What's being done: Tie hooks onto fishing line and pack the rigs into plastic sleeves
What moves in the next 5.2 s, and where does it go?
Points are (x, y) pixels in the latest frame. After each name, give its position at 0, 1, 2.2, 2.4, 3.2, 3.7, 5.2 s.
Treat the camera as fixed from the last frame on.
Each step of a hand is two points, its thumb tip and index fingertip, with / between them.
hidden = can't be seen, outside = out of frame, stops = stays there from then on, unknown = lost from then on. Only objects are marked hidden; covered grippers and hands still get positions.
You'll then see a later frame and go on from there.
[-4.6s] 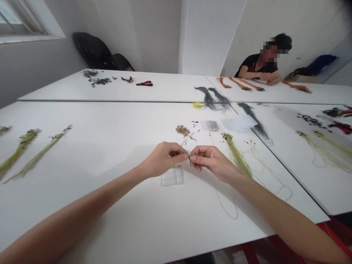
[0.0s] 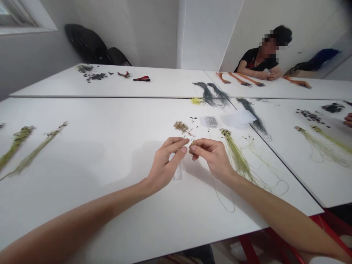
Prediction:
left hand: (186, 149)/(192, 144) (191, 152)/(195, 161) (188, 148)/(188, 154) (187, 148)/(188, 153) (197, 162)/(197, 164) (194, 161)/(193, 172) (188, 148)/(189, 150)

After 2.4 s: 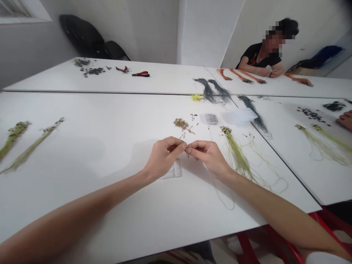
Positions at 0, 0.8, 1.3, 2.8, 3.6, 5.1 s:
coiled green fishing rig with hook: (186, 148) (192, 147) (193, 146) (189, 146) (188, 147) (192, 147)
left hand: (186, 145)/(187, 151) (196, 160)/(196, 161) (193, 158)/(192, 170) (188, 145)/(189, 147) (188, 146)/(190, 150) (191, 150)/(195, 155)
right hand: (187, 150)/(187, 153) (192, 144)/(192, 146) (194, 142)/(195, 146) (191, 147)/(190, 148) (189, 151)/(188, 151) (192, 146)/(193, 149)

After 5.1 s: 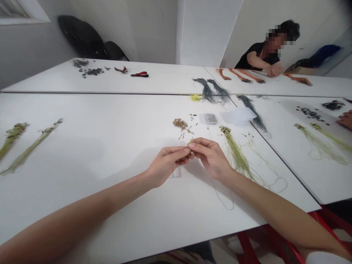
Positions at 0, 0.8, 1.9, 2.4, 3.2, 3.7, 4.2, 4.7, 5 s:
coiled green fishing rig with hook: (191, 147) (187, 146) (188, 145) (188, 146) (185, 146) (183, 151) (182, 156) (183, 154) (185, 155)
left hand: (190, 150)/(194, 156) (188, 150)/(189, 160) (188, 150)/(190, 160) (187, 151)/(190, 161) (176, 139)/(180, 137) (184, 144)/(186, 148) (182, 149)/(185, 146) (180, 148)/(183, 148) (182, 156)/(193, 154)
right hand: (191, 146)/(192, 149) (189, 147)/(187, 147) (190, 147)/(189, 148) (189, 149)/(189, 149) (187, 151)/(185, 149) (185, 157)/(183, 155) (184, 161)/(182, 161) (184, 160)/(187, 153) (188, 158)/(199, 151)

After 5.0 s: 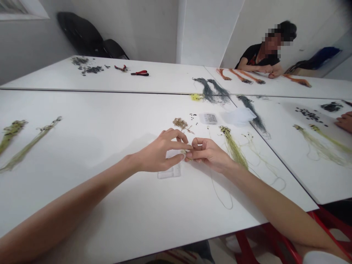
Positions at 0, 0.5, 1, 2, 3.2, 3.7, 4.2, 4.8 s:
coiled green fishing rig with hook: (185, 154) (188, 157) (182, 161) (177, 165) (174, 161) stops
left hand: (182, 155)/(193, 153) (185, 161)/(189, 167) (176, 160)/(179, 166) (171, 168)/(176, 173) (171, 162)/(170, 170) stops
right hand: (188, 157)/(199, 151) (188, 165)/(193, 155) (181, 170)/(181, 159) (179, 163)/(178, 180) (185, 168)/(176, 166) (186, 167)/(177, 166) (180, 164)/(178, 167) (181, 163)/(176, 167)

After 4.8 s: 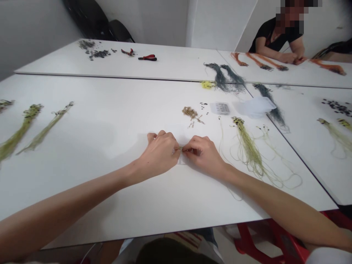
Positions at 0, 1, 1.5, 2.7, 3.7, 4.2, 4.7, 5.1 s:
left hand: (180, 150)/(180, 157) (180, 146)/(178, 152) (181, 148)/(178, 153) (181, 141)/(180, 144) (172, 150)/(166, 152) stops

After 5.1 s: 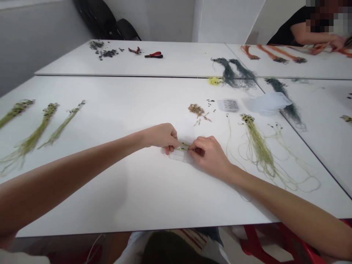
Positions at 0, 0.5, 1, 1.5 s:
left hand: (177, 147)/(173, 149) (176, 147)/(173, 149) (180, 152)/(184, 148) (182, 160)/(186, 152)

